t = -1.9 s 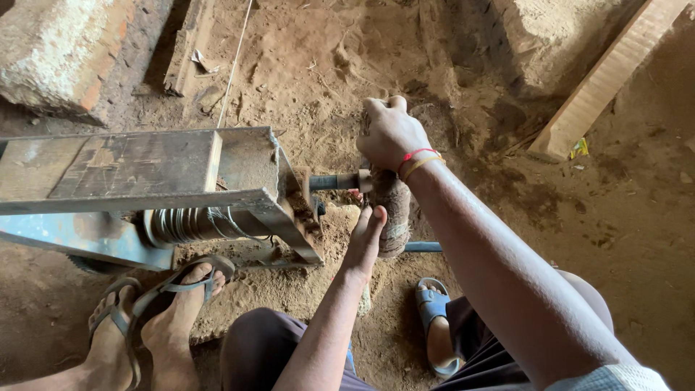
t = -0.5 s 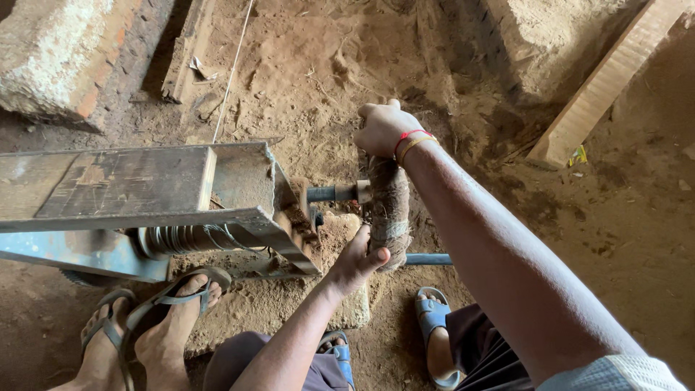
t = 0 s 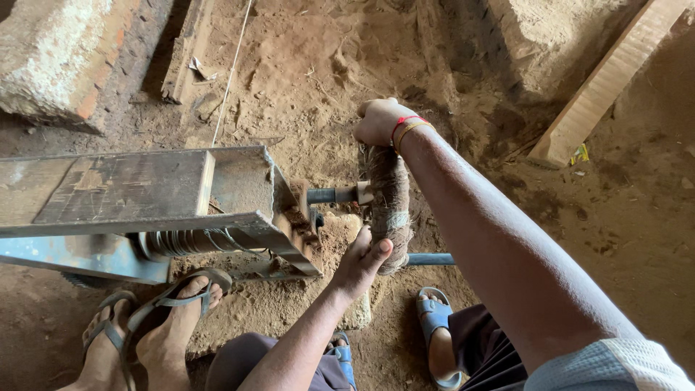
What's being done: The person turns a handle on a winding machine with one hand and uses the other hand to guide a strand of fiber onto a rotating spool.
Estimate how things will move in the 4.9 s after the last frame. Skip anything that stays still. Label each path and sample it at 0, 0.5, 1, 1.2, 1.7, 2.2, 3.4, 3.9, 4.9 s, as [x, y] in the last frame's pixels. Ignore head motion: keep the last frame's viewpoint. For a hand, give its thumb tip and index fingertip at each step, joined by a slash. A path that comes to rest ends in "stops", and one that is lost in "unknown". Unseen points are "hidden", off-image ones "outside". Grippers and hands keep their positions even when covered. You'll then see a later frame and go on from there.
left hand: [384, 247]/[389, 238] [385, 237]/[395, 239] [397, 263]/[393, 224] [394, 264]/[391, 226] [394, 262]/[388, 220] [393, 247]/[393, 222] [389, 249]/[384, 231] [376, 270]/[371, 224] [384, 242]/[400, 245]
right hand: [363, 135]/[359, 119] [365, 138]/[366, 136] [363, 129]/[366, 129] [353, 108]/[369, 106] [359, 175]/[357, 140] [361, 161]/[358, 137] [365, 139]/[355, 131] [365, 139]/[354, 129] [366, 132]/[367, 131]

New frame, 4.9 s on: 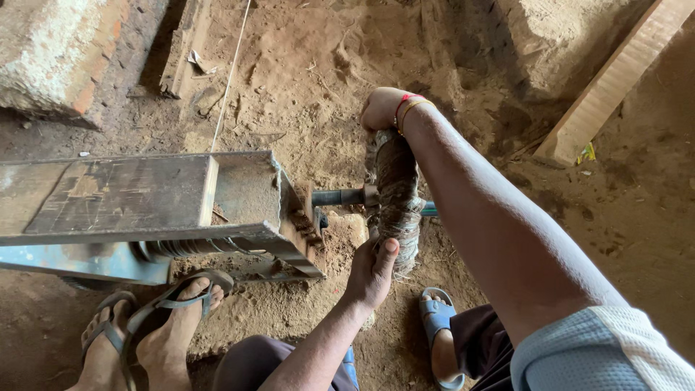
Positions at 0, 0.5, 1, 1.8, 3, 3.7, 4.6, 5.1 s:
left hand: [391, 245]/[405, 247] [390, 240]/[404, 233] [388, 248]/[406, 238] [366, 221]/[360, 241] [371, 286]/[364, 276] [368, 286]/[361, 261] [372, 285]/[364, 266] [372, 284]/[363, 274]
right hand: [372, 130]/[373, 129] [367, 119]/[368, 119] [417, 198]/[432, 182] [417, 155]/[434, 164] [415, 125]/[435, 139] [413, 115]/[430, 126] [410, 103]/[426, 114] [411, 98]/[425, 111]

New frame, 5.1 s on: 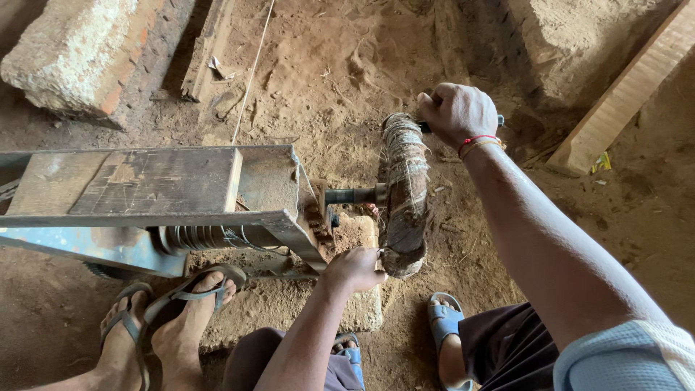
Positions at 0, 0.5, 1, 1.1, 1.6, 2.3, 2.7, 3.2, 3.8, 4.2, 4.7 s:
left hand: [380, 280]/[371, 271] [400, 289]/[370, 245] [411, 291]/[375, 238] [412, 291]/[379, 236] [418, 291]/[398, 262] [421, 279]/[410, 249] [425, 269]/[409, 260] [423, 256]/[409, 251] [425, 224]/[415, 212] [430, 207]/[398, 178] [425, 169]/[398, 126]
right hand: [422, 97]/[436, 110] [418, 97]/[432, 108] [420, 97]/[432, 108] [419, 97]/[431, 108] [416, 99]/[426, 108] [418, 123]/[423, 122] [423, 131]/[422, 126] [425, 143]/[416, 131] [420, 146]/[414, 138] [420, 159]/[414, 145] [416, 175]/[416, 158]

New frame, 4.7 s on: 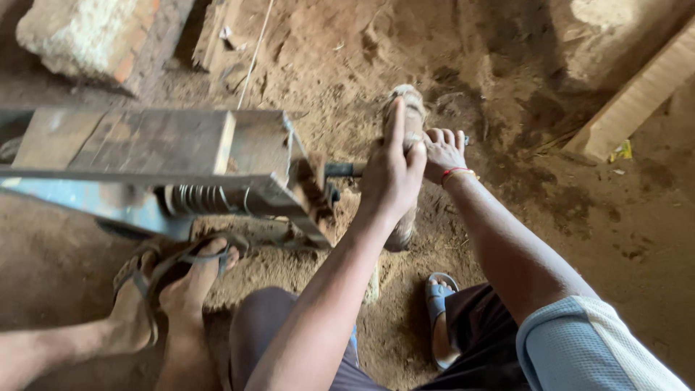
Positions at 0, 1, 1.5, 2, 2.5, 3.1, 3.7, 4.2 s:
left hand: [418, 145]/[392, 100] [421, 93]/[389, 78] [418, 166]/[404, 114] [420, 180]/[405, 113] [414, 157]/[400, 97] [412, 144]/[397, 94] [407, 131]/[392, 89] [403, 125]/[395, 97]
right hand: [416, 155]/[418, 138] [421, 191]/[416, 166] [406, 194]/[416, 170] [404, 202]/[415, 177] [415, 213]/[414, 184] [418, 227]/[417, 203] [402, 246]/[415, 207] [401, 253]/[416, 212]

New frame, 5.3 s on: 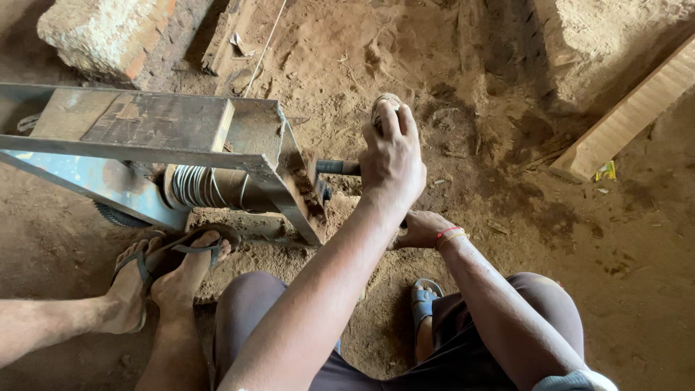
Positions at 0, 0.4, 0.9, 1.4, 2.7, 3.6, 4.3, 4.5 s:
left hand: [406, 160]/[395, 107] [402, 154]/[396, 123] [398, 142]/[392, 125] [399, 135]/[390, 117] [405, 121]/[397, 100] [409, 108]/[400, 106] [383, 255]/[379, 219] [397, 251]/[382, 207]
right hand: [388, 250]/[397, 222] [384, 251]/[399, 220] [383, 249]/[407, 227] [384, 248]/[406, 229] [380, 214]/[384, 183] [383, 195]/[381, 182] [380, 190]/[380, 184] [381, 187]/[380, 183]

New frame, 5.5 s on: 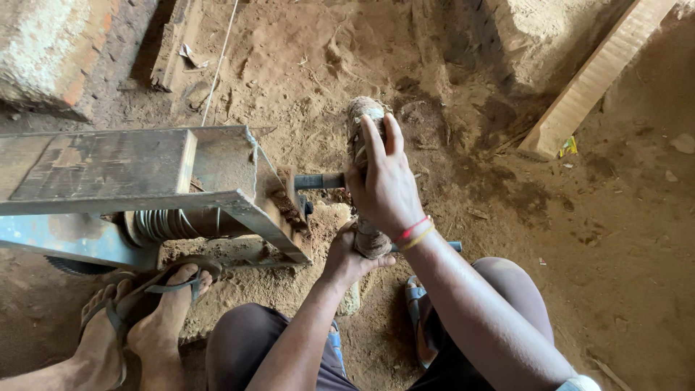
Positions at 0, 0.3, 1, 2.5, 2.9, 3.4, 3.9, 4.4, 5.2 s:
left hand: [396, 261]/[376, 226] [395, 259]/[381, 230] [393, 257]/[380, 237] [382, 256]/[373, 241] [382, 252]/[385, 224] [386, 241]/[387, 221] [387, 237]/[387, 219] [387, 244]/[387, 216] [389, 235]/[386, 216]
right hand: [349, 165]/[368, 113] [342, 158]/[352, 107] [349, 139]/[347, 99] [348, 120]/[348, 96] [347, 119]/[347, 94] [350, 114]/[346, 108] [350, 114]/[347, 113] [348, 109]/[348, 106] [343, 146]/[348, 130]

